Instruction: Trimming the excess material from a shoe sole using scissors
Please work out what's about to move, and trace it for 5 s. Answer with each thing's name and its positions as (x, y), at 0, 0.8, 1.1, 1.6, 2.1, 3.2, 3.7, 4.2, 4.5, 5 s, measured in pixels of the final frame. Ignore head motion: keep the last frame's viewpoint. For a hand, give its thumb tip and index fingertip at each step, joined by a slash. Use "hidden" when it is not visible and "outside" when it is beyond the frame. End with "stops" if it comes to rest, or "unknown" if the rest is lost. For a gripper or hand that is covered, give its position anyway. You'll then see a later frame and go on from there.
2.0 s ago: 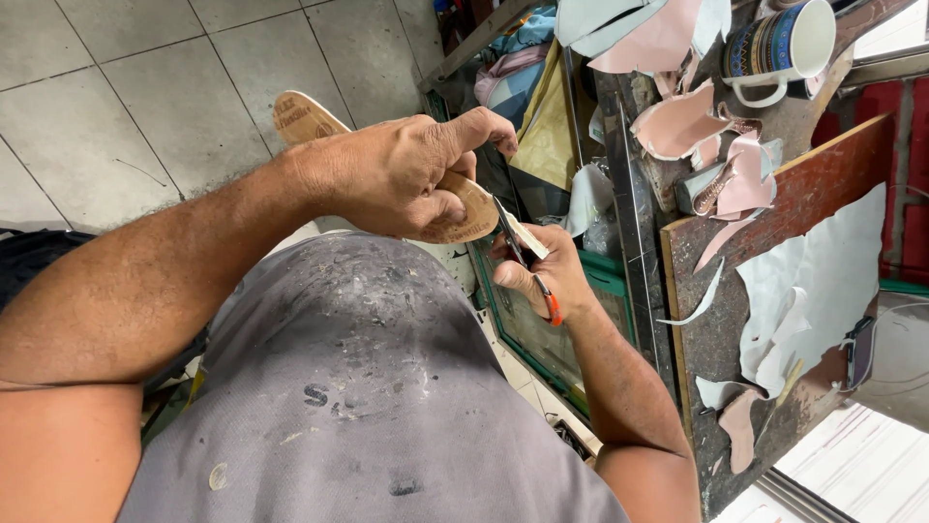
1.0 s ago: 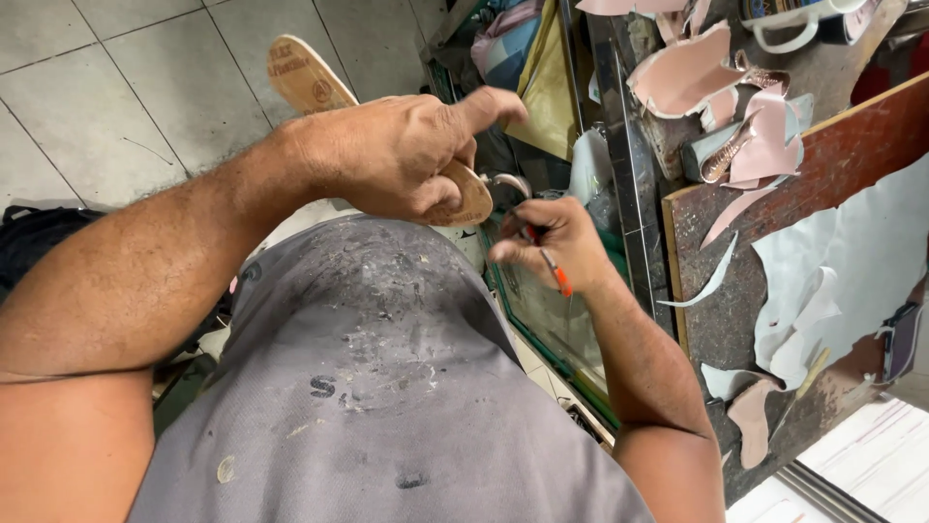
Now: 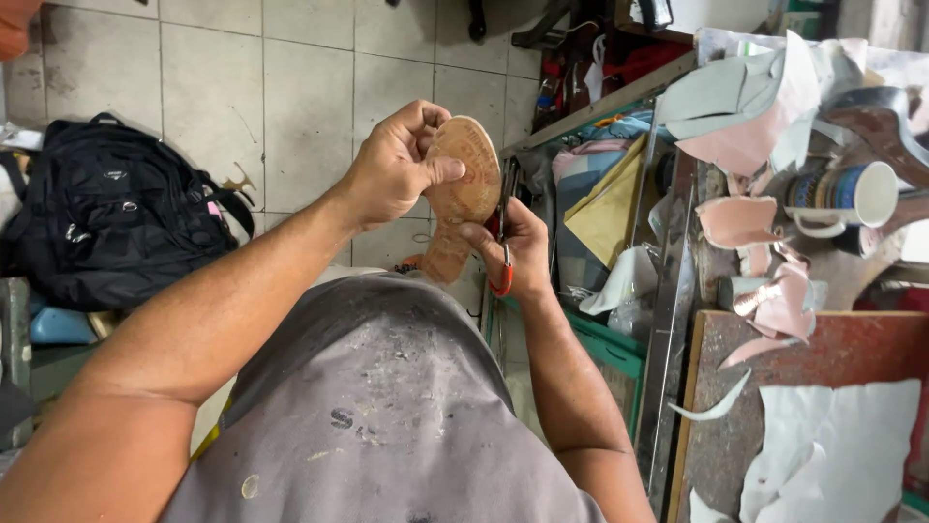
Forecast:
tan and pink shoe insole with trimmed edge: (460, 200) (374, 350) (409, 421) (475, 440) (477, 490) (467, 506) (469, 487) (495, 457) (479, 504) (498, 494)
orange-handled scissors: (504, 235) (429, 392) (460, 459) (540, 520) outside outside outside outside outside (541, 511)
left hand: (466, 162)/(449, 133) (396, 337)/(404, 303) (425, 411)/(439, 383) outside/(442, 470) outside/(463, 503) outside/(451, 520) outside/(448, 502) outside/(484, 489) (493, 484)/(491, 467) (515, 477)/(536, 477)
right hand: (464, 225)/(481, 224) (391, 385)/(416, 367) (414, 444)/(442, 436) (522, 501)/(536, 497) outside outside outside outside/(493, 510) (475, 518)/(486, 502) (523, 503)/(519, 479)

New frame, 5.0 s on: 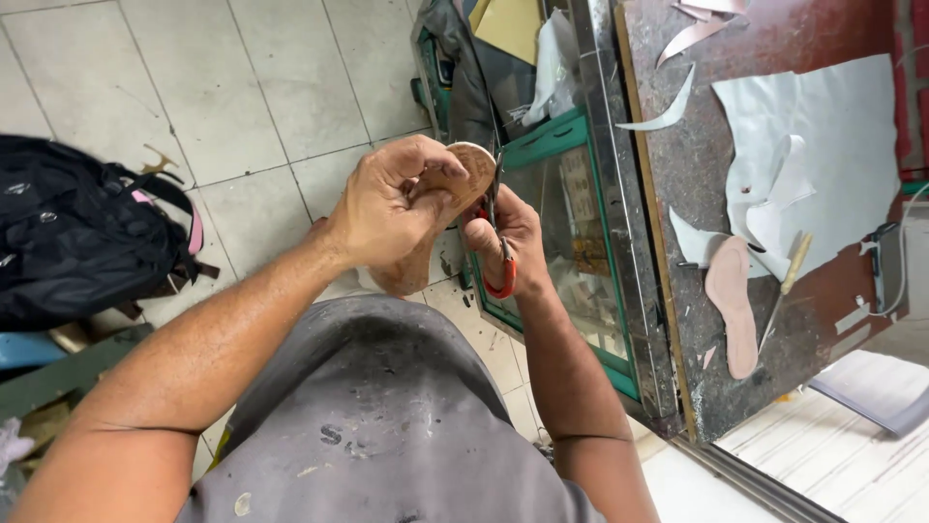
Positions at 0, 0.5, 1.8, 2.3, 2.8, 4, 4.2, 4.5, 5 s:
tan and pink shoe insole with trimmed edge: (433, 215) (398, 140) outside outside outside (692, 2) stops
pink and tan shoe insole with ragged folded edge: (732, 305) (732, 305) (732, 305) (732, 305) (732, 305) (734, 305) (746, 319) (792, 332) (573, 145)
orange-handled scissors: (493, 230) (457, 144) outside outside outside (557, 308) (568, 329) (699, 334) (574, 196)
left hand: (448, 194)/(463, 173) (399, 72)/(417, 45) outside outside outside (732, 237)/(723, 241) (771, 240)/(763, 268) (762, 215)/(768, 209) (613, 94)/(618, 54)
right hand: (464, 216)/(464, 215) (417, 129)/(430, 131) outside outside outside (563, 281)/(567, 296) (573, 300)/(577, 315) (705, 311)/(714, 324) (536, 171)/(566, 175)

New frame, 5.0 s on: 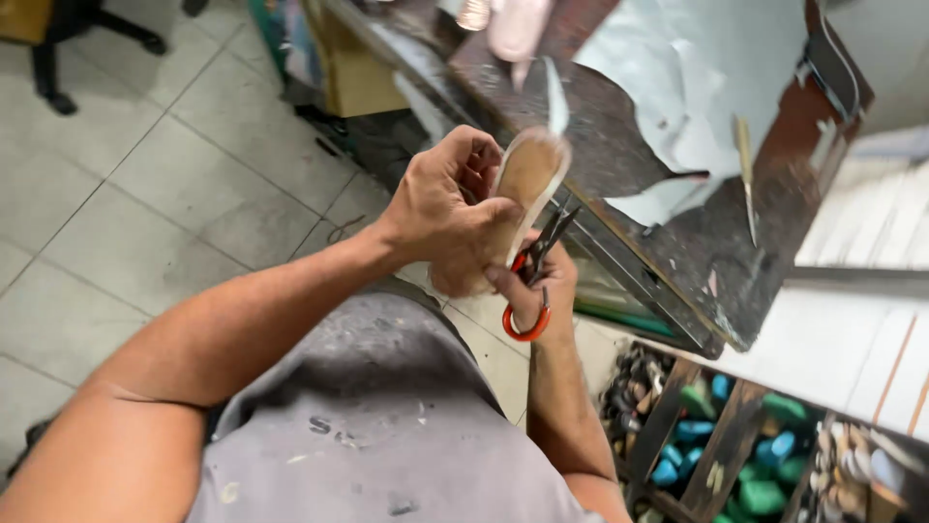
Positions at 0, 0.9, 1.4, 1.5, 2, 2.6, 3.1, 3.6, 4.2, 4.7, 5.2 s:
pink and tan shoe insole with ragged folded edge: (504, 215) (513, 431) (547, 446) (550, 473) (491, 483) (458, 515) (476, 496) (424, 374) (553, 380) (515, 403) (506, 424)
orange-handled scissors: (531, 269) (550, 376) (569, 392) (565, 413) (519, 441) (491, 475) (493, 463) (717, 305) stops
left hand: (512, 203)/(495, 168) (495, 380)/(503, 368) (503, 411)/(483, 391) (523, 437)/(506, 406) (434, 420)/(415, 427) (398, 453)/(373, 462) (462, 476)/(429, 476) (373, 413)/(366, 409) (486, 426)/(490, 434) (489, 463)/(446, 421) (452, 454)/(445, 457)
right hand: (489, 269)/(514, 252) (510, 390)/(527, 359) (542, 426)/(533, 387) (538, 446)/(525, 407) (488, 467)/(495, 435) (458, 506)/(458, 468) (465, 489)/(492, 470) (718, 288)/(730, 261) (502, 410)/(506, 400) (488, 435)/(491, 438) (470, 448)/(487, 468)

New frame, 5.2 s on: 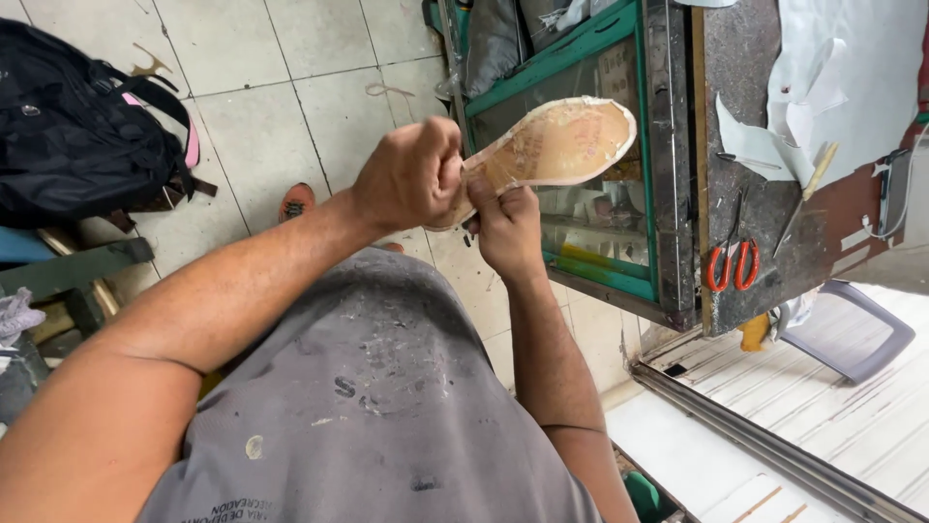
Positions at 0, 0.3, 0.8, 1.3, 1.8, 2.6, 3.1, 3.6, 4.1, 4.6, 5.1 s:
pink and tan shoe insole with ragged folded edge: (534, 157) (529, 158) (519, 155) (512, 163) (515, 167) (506, 178) (503, 180) (503, 183) (496, 197) (486, 197) (484, 200)
left hand: (456, 162)/(448, 158) (462, 137)/(448, 110) (439, 140)/(430, 124) (453, 176)/(469, 147) (460, 178)/(476, 139) (469, 181)/(478, 132) (450, 160)/(441, 142) (460, 168)/(468, 125) (469, 181)/(479, 112) (452, 164)/(440, 112) (450, 169)/(468, 143)
right hand: (473, 173)/(468, 214) (487, 174)/(477, 196) (465, 181)/(470, 213) (466, 187)/(460, 217) (469, 188)/(468, 215) (493, 163)/(476, 191) (480, 187)/(476, 207) (479, 190)/(476, 216) (465, 202)/(459, 203) (475, 201)/(485, 194) (478, 196)/(487, 192)

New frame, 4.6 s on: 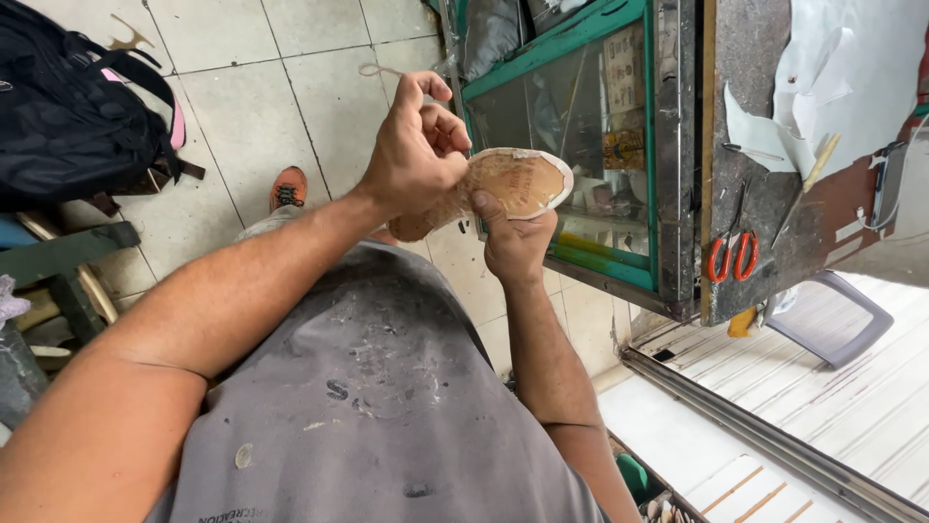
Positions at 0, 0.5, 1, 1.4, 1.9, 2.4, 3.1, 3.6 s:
pink and tan shoe insole with ragged folded edge: (491, 190) (489, 193) (502, 187) (514, 189) (545, 205) (539, 213) (459, 229) (406, 262)
left hand: (457, 156)/(446, 102) (455, 161)/(475, 135) (489, 174)/(475, 100) (485, 142)/(480, 112) (532, 158)/(547, 150) (524, 188)/(516, 156) (432, 185)/(420, 155) (375, 212)/(387, 199)
right hand: (479, 194)/(488, 187) (483, 189)/(491, 184) (491, 183)/(498, 175) (499, 194)/(507, 186) (530, 203)/(536, 212) (542, 190)/(553, 182) (458, 207)/(481, 189) (409, 245)/(429, 230)

